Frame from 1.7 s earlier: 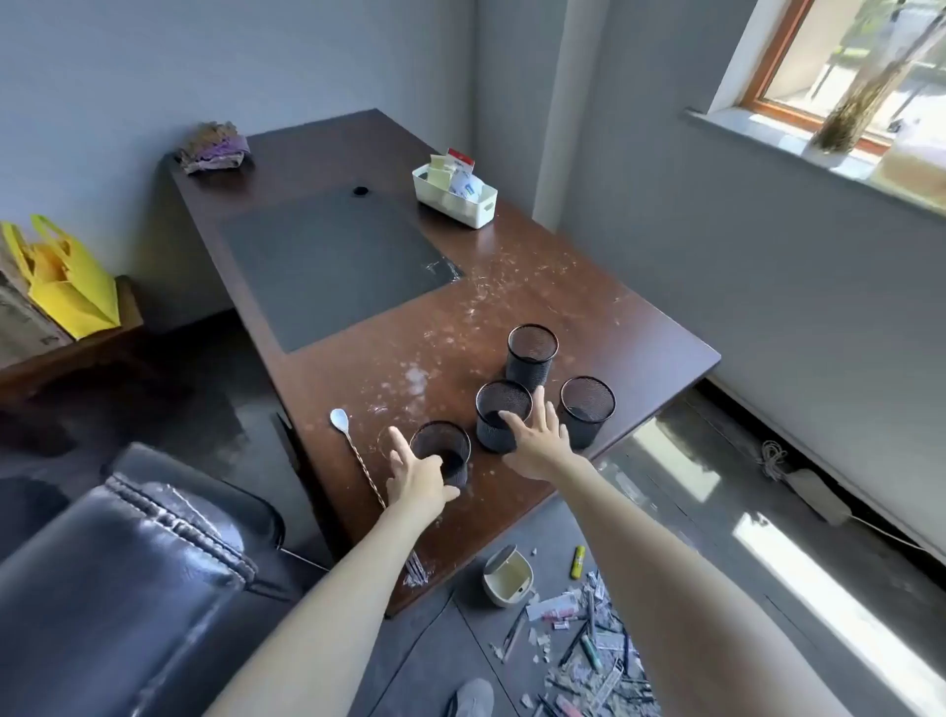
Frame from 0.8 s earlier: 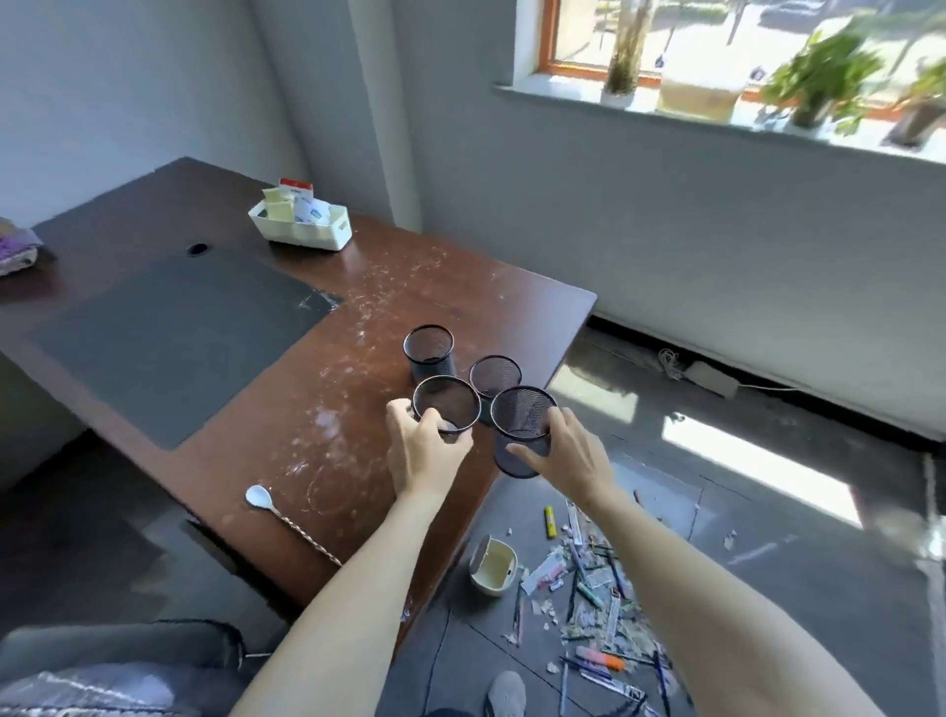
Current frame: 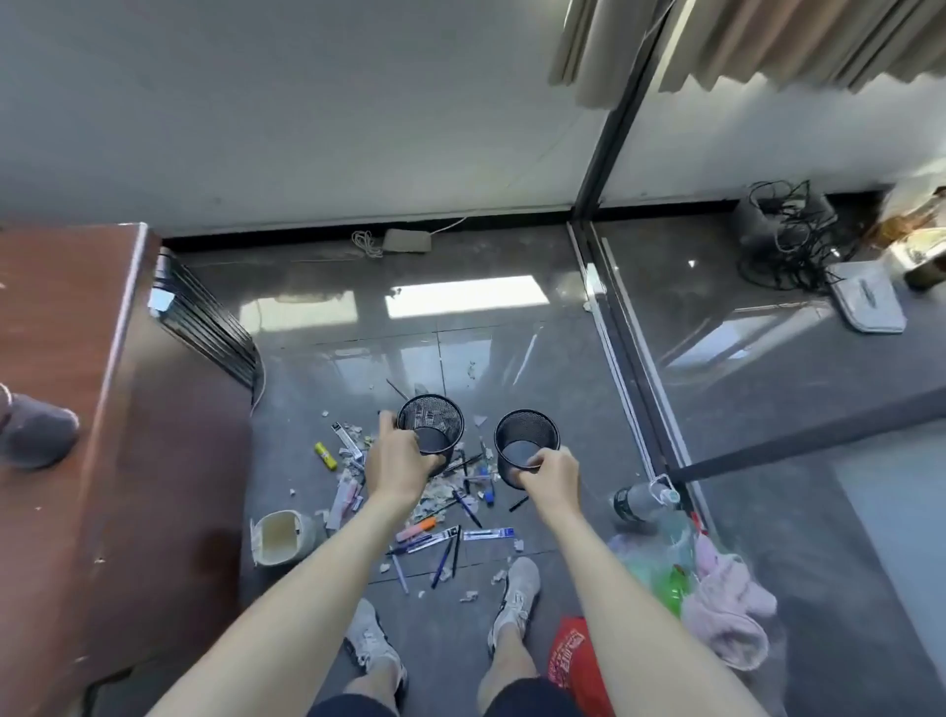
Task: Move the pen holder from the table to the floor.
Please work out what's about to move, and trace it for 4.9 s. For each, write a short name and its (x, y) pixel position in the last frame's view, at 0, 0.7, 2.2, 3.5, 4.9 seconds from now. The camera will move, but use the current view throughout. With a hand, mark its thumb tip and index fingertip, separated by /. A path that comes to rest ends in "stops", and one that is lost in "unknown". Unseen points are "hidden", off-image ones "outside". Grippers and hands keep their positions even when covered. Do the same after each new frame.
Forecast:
black mesh pen holder: (430, 427) (513, 434) (532, 456) stops
black mesh pen holder: (526, 445) (566, 446) stops
black mesh pen holder: (33, 429) hidden hidden outside (125, 354)
left hand: (444, 453)/(418, 459) (509, 447)/(507, 447) (522, 462)/(522, 453) outside/(5, 419) outside
right hand: (515, 474)/(524, 473) (558, 470)/(562, 459) (565, 461)/(565, 456) (123, 416)/(119, 415) (83, 383)/(138, 369)

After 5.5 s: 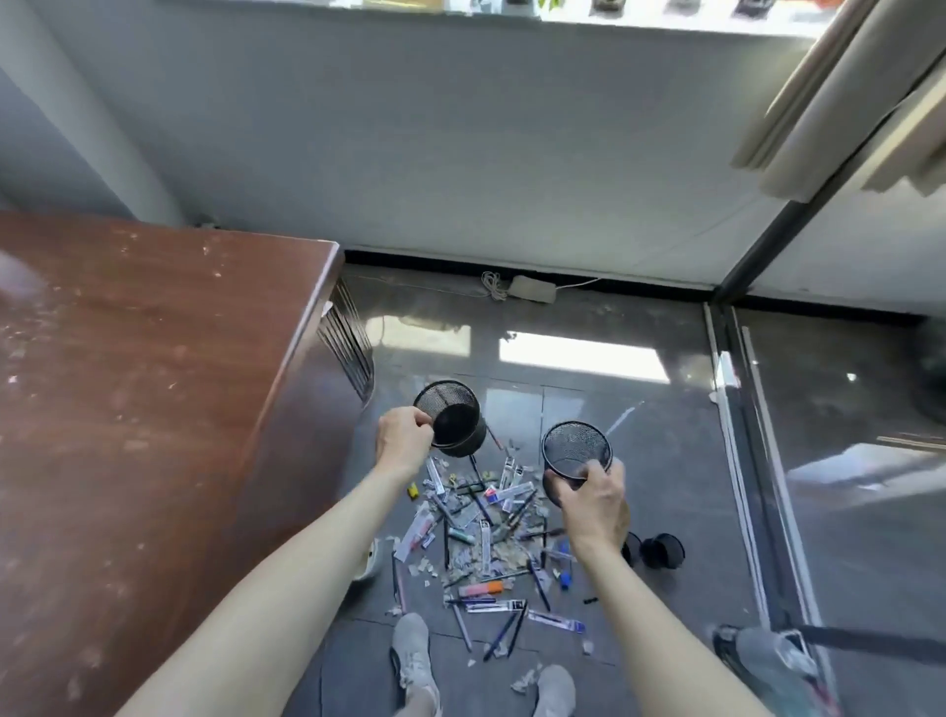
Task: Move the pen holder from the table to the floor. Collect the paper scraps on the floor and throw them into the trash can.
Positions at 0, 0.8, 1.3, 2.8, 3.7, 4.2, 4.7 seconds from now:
black mesh pen holder: (451, 417) (568, 507) (604, 497) (626, 508) stops
black mesh pen holder: (575, 457) (624, 527) (650, 504) (671, 513) stops
left hand: (420, 428)/(433, 423) (550, 512)/(556, 503) (588, 495)/(594, 491) (604, 506)/(612, 490) (519, 465)/(518, 451) (537, 460)/(540, 444) (554, 426)/(547, 410)
right hand: (552, 473)/(577, 484) (608, 532)/(622, 542) (636, 508)/(646, 518) (643, 506)/(645, 501) (560, 481)/(562, 474) (551, 475)/(575, 458) (551, 473)/(575, 457)

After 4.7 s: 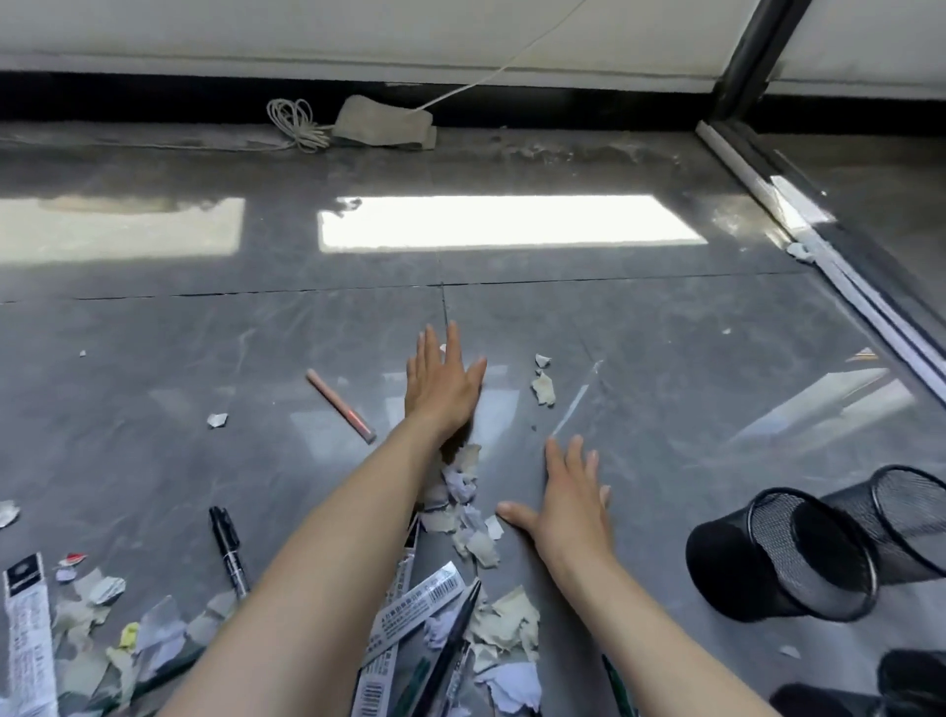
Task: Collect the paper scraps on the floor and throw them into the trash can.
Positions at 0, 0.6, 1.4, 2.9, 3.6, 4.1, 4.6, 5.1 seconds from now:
salmon pink pen: (340, 405) (340, 405) (387, 348) outside stops
clear ruler with red label: (250, 710) (250, 710) hidden outside outside stops
black marker pen: (229, 550) (229, 550) (229, 550) (229, 550) (208, 574) outside stops
white refill pack with black end: (30, 633) (30, 633) (30, 633) (30, 633) (76, 683) outside stops
left hand: (479, 356)/(449, 320) (523, 453)/(539, 426) (439, 361)/(443, 349) (274, 697)/(276, 661) outside/(12, 665) outside (133, 534)/(127, 484) (274, 450)/(282, 444)
right hand: (500, 496)/(556, 427) (504, 493)/(559, 424) (501, 497)/(552, 432) (407, 533)/(411, 520) (215, 610)/(257, 569) outside (321, 642)/(286, 593) (321, 663)/(279, 605)

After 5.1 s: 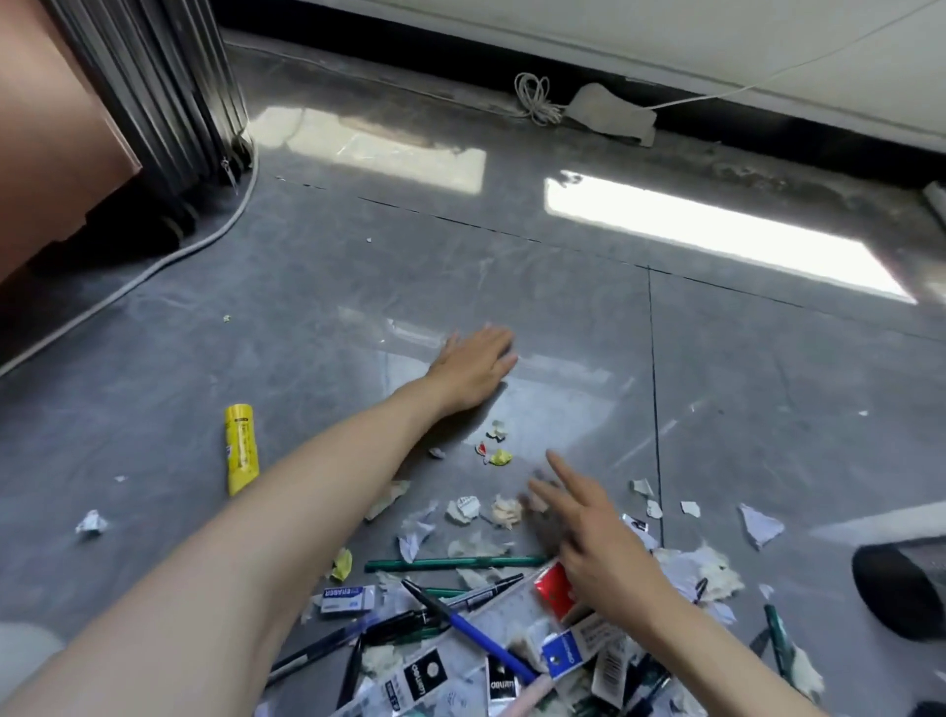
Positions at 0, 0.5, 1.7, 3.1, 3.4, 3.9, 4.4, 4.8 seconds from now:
salmon pink pen: (528, 696) (528, 696) (528, 696) (528, 696) (528, 696) (539, 696) (566, 715) (566, 715)
bunch of torn paper scraps: hidden hidden (614, 546) (657, 526) stops
left hand: (511, 355)/(508, 354) (399, 457)/(361, 414) (425, 518)/(416, 474) (308, 640)/(312, 542) (352, 640)/(372, 558) (493, 536)/(495, 505) outside (502, 678)/(515, 684)
right hand: (553, 514)/(522, 463) (575, 491)/(577, 471) (604, 480)/(617, 461) (525, 590)/(573, 595) (562, 603)/(624, 681) (569, 645)/(596, 644) outside outside

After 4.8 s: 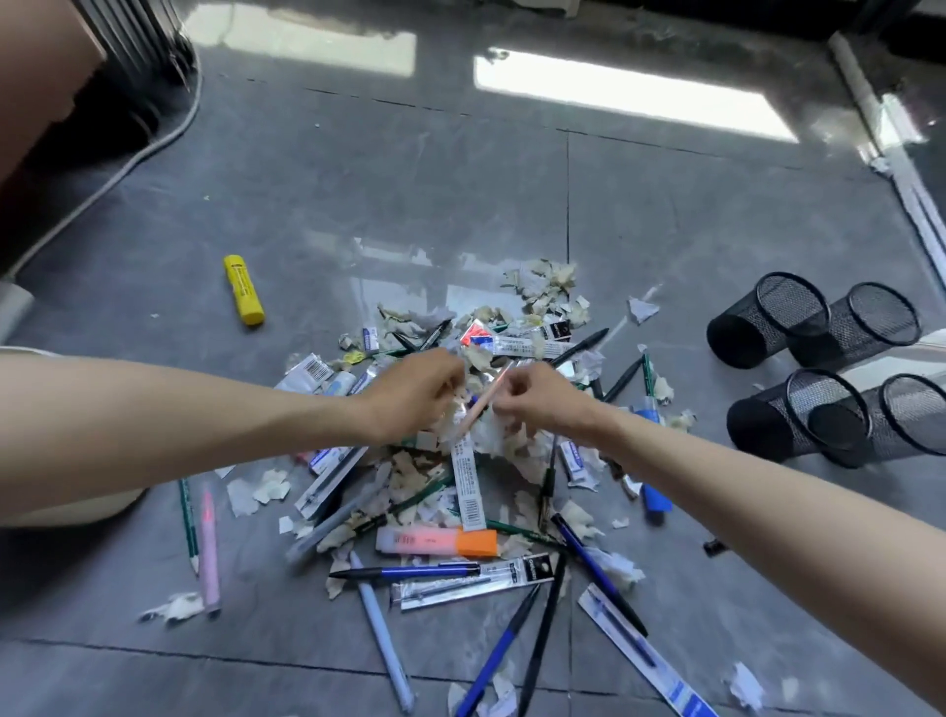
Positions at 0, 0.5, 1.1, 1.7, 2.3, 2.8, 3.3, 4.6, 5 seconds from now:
clear ruler with red label: (470, 340) (470, 340) (470, 340) (470, 340) (470, 340) (470, 340) (470, 340) (469, 314) (442, 538)
long refill pack with blue end: (506, 346) (506, 346) (506, 346) (506, 346) (506, 346) (506, 346) (506, 346) (564, 347) (518, 499)
black marker pen: hidden hidden hidden hidden (408, 370) (455, 356) (467, 420) stops
bunch of torn paper scraps: (544, 288) (537, 278) (465, 292) (480, 294) (475, 274) (474, 286) stops
left hand: (445, 385)/(454, 388) (474, 344)/(482, 345) (396, 317)/(390, 299) (414, 302)/(423, 284) (393, 305)/(430, 300) (419, 296)/(416, 280) (443, 369)/(435, 354) (450, 324)/(445, 318) (430, 467)/(452, 443)
right hand: (495, 407)/(506, 408) (546, 311)/(547, 272) (491, 308)/(481, 305) (505, 318)/(497, 272) (452, 311)/(430, 310) (501, 349)/(498, 344) (496, 350)/(507, 335) (549, 311)/(553, 293) (523, 442)/(520, 442)

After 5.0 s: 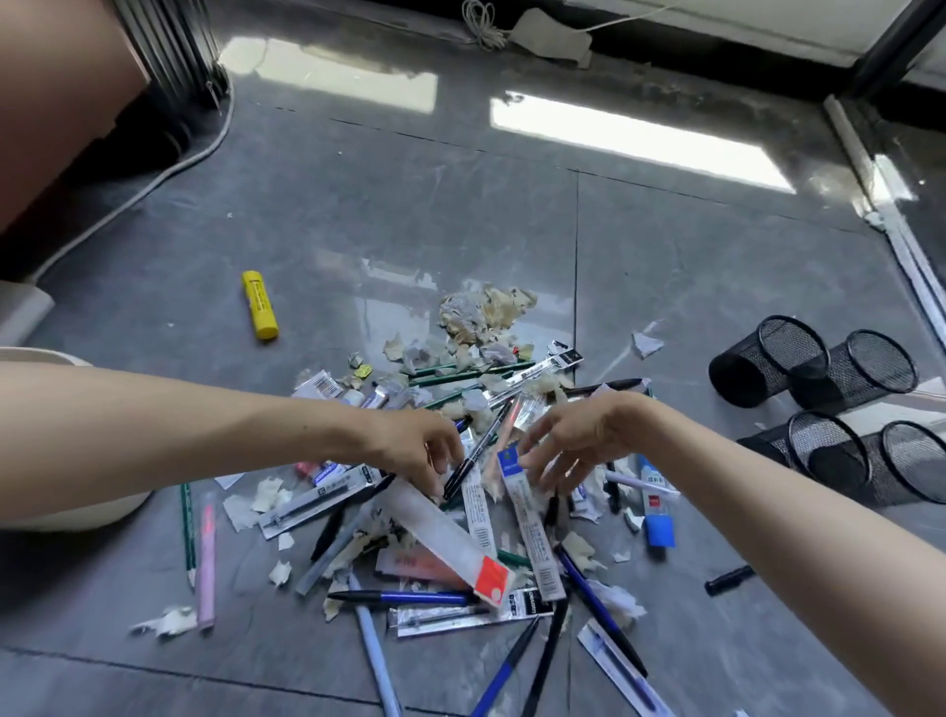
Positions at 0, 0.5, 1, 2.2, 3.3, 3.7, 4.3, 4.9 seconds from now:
green pencil: (473, 374) (473, 374) (438, 362) (473, 455) (483, 543) stops
left hand: (435, 490)/(458, 467) (410, 362)/(418, 364) (391, 356)/(391, 357) (453, 467)/(446, 472) (508, 412)/(508, 387) (460, 301)/(460, 302) (471, 375)/(464, 367) (515, 444)/(495, 438)
right hand: (528, 469)/(525, 469) (495, 364)/(485, 371) (486, 368)/(480, 359) (520, 493)/(533, 472) (519, 419)/(522, 414) (501, 317)/(510, 304) (536, 367)/(549, 347) (510, 367)/(537, 354)

